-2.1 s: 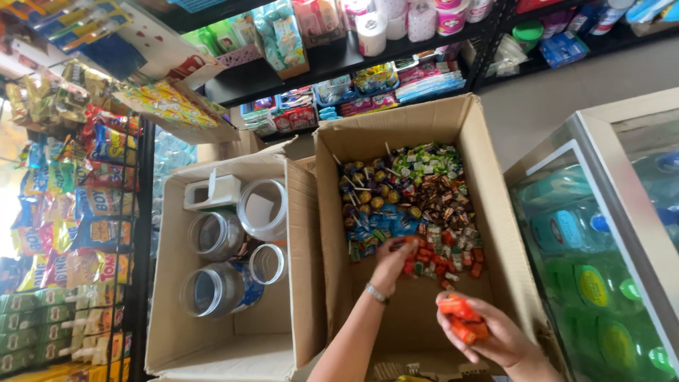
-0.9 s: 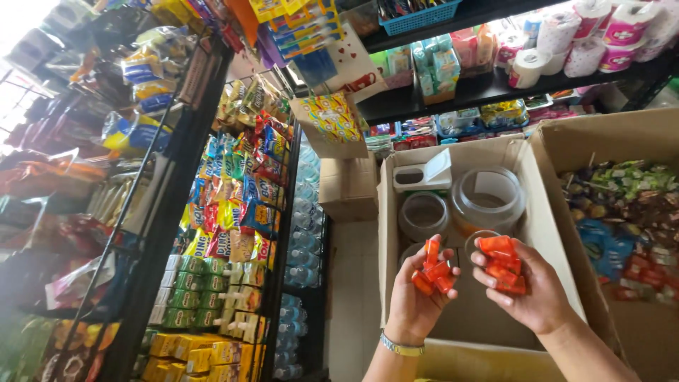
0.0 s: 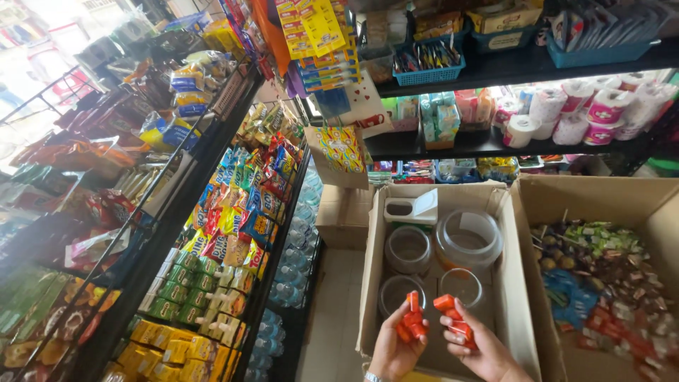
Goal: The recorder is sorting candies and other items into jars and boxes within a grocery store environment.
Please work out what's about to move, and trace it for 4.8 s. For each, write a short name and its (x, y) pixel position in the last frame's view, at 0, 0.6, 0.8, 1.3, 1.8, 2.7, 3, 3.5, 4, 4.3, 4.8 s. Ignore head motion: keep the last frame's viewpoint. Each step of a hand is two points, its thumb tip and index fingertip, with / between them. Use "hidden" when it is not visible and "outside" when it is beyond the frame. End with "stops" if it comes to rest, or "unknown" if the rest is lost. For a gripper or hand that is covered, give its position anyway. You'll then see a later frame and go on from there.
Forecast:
bunch of orange wrapped candies: (455, 320) (457, 303) (418, 295) (379, 299) (398, 264) (404, 250) (394, 254) (406, 222) (413, 210) (413, 210) (395, 173)
bunch of orange wrapped candies: (411, 322) (399, 307) (362, 293) (336, 267) (344, 228) (395, 186) (389, 183) (379, 177) (367, 175) (378, 175) (390, 176)
left hand: (404, 304)/(417, 307) (391, 286)/(407, 293) (359, 273)/(372, 278) (338, 247)/(343, 263) (345, 209)/(354, 222) (397, 190)/(400, 184) (392, 211)/(395, 212) (393, 175)/(394, 180) (374, 163)/(380, 170) (385, 163)/(392, 171) (398, 165)/(405, 172)
right hand: (461, 305)/(444, 311) (466, 288)/(448, 293) (432, 282)/(413, 283) (396, 292)/(375, 283) (413, 253)/(397, 256) (419, 248)/(407, 243) (410, 250)/(398, 248) (399, 216)/(412, 220) (400, 207)/(416, 211) (404, 208)/(419, 215) (388, 167)/(397, 155)

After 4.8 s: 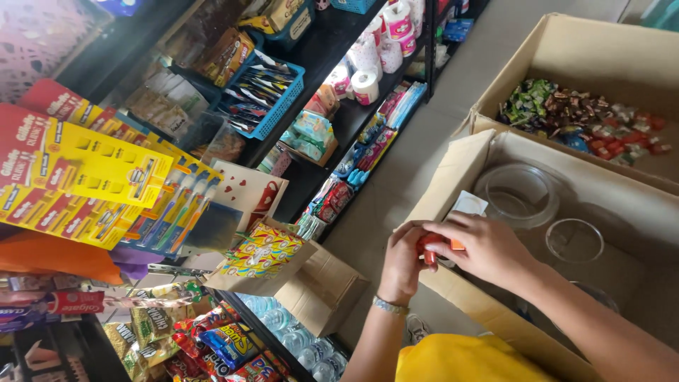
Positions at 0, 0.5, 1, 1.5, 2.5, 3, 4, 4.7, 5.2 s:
bunch of orange wrapped candies: (456, 244) (459, 244) (499, 229) (458, 239) (569, 275) (448, 256) (447, 251) (565, 239) (535, 245)
bunch of orange wrapped candies: (429, 247) (425, 256) (438, 234) (419, 241) (446, 226) (399, 251) hidden hidden hidden
left hand: (420, 227)/(433, 226) (422, 231)/(439, 232) (454, 235)/(445, 225) (427, 235)/(429, 221) (457, 231)/(461, 220) (396, 242)/(402, 223) (434, 207)/(430, 204) (439, 214)/(445, 217) (463, 210)/(440, 218)
right hand: (434, 247)/(425, 223) (438, 245)/(437, 235) (473, 229)/(474, 224) (450, 226)/(450, 230) (568, 240)/(544, 253) (440, 241)/(445, 234) (456, 265)/(451, 245) (569, 218)/(554, 220) (549, 221)/(525, 225)

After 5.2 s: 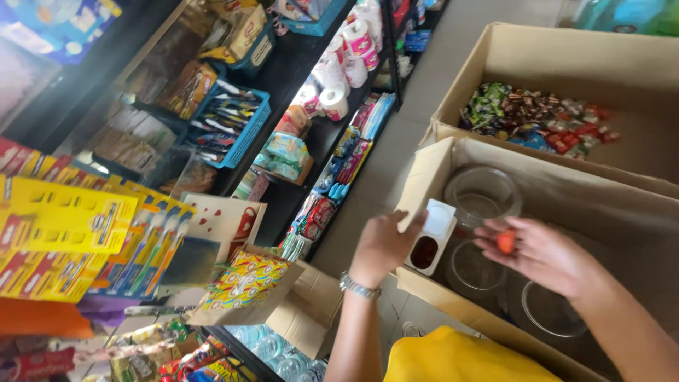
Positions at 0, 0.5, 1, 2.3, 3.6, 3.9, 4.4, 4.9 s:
bunch of orange wrapped candies: (506, 242) (428, 258) hidden hidden hidden hidden hidden hidden
bunch of orange wrapped candies: hidden hidden hidden hidden hidden hidden (573, 121) (615, 156)
left hand: (431, 219)/(412, 229) (333, 281)/(334, 272) (395, 236)/(397, 227) (634, 288)/(626, 277) outside outside (665, 136)/(665, 131) (594, 152)/(604, 146)
right hand: (514, 217)/(494, 224) (435, 241)/(425, 245) (615, 232)/(582, 224) outside (588, 123)/(571, 119) (583, 140)/(560, 142) (578, 129)/(572, 126) (579, 134)/(570, 132)

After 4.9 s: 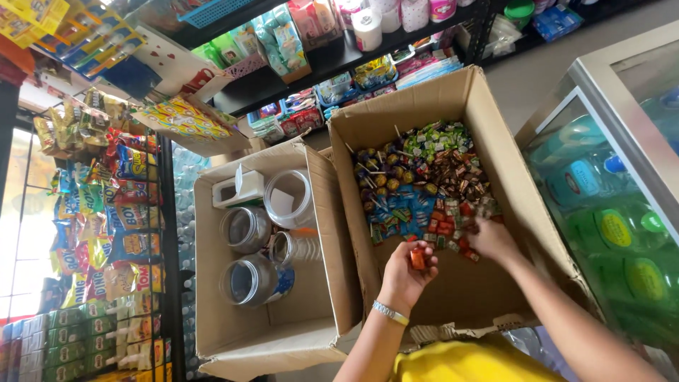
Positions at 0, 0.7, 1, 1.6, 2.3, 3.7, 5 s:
bunch of orange wrapped candies: (418, 258) (429, 257) (414, 265) (413, 269) (398, 273) (417, 273) (421, 309)
left hand: (412, 242)/(421, 245) (409, 248)/(425, 246) (409, 248)/(421, 249) (393, 245)/(422, 238) (390, 256)/(404, 250) (392, 252)/(421, 249) (412, 288)/(431, 287)
right hand: (464, 230)/(468, 224) (459, 230)/(456, 218) (471, 259)/(480, 249) (460, 247)/(471, 247) (444, 229)/(447, 213) (428, 236)/(426, 231) (449, 239)/(443, 226)

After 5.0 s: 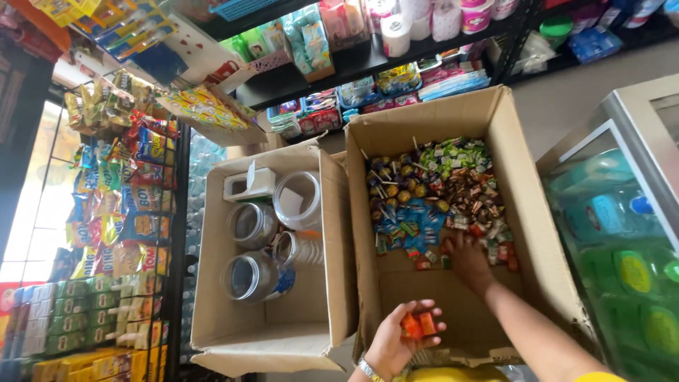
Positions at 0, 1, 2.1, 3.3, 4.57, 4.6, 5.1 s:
bunch of orange wrapped candies: (418, 325) (424, 320) (425, 306) (404, 317) (410, 321) stops
left hand: (411, 303)/(431, 303) (421, 299)/(434, 299) (422, 282)/(439, 288) (390, 293)/(404, 294) (395, 296)/(411, 299) stops
right hand: (455, 255)/(451, 241) (486, 245)/(467, 248) (415, 317)/(422, 296) (493, 261)/(496, 247) (459, 257)/(462, 253) (464, 255)/(466, 249) (466, 264)/(464, 260)

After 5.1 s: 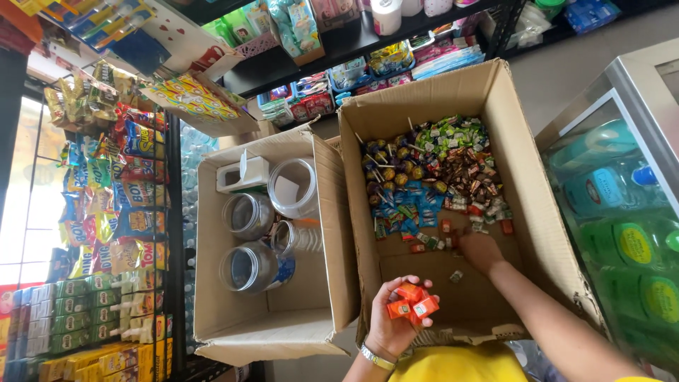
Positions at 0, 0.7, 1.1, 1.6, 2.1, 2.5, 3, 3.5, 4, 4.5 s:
bunch of orange wrapped candies: (413, 303) (414, 304) (411, 308) (409, 319) (408, 353) outside outside (176, 336) (191, 253) (203, 251)
small bunch of orange wrapped candies: hidden hidden (461, 238) (447, 245) (434, 251) (406, 276) (330, 286) (250, 227) (243, 173) (232, 167)
left hand: (398, 279)/(413, 281) (398, 281)/(415, 283) (395, 284)/(412, 286) (389, 291)/(408, 293) (392, 318)/(413, 321) (291, 367)/(307, 376) outside (161, 318)/(176, 308) (175, 239)/(189, 227) (192, 236)/(204, 227)
right hand: (466, 244)/(464, 240) (456, 246)/(458, 247) (459, 225)/(445, 227) (415, 253)/(413, 251) (426, 248)/(425, 244) (409, 268)/(395, 262) (331, 278)/(323, 272) (241, 219)/(246, 219) (229, 177)/(237, 162) (220, 172)/(223, 161)

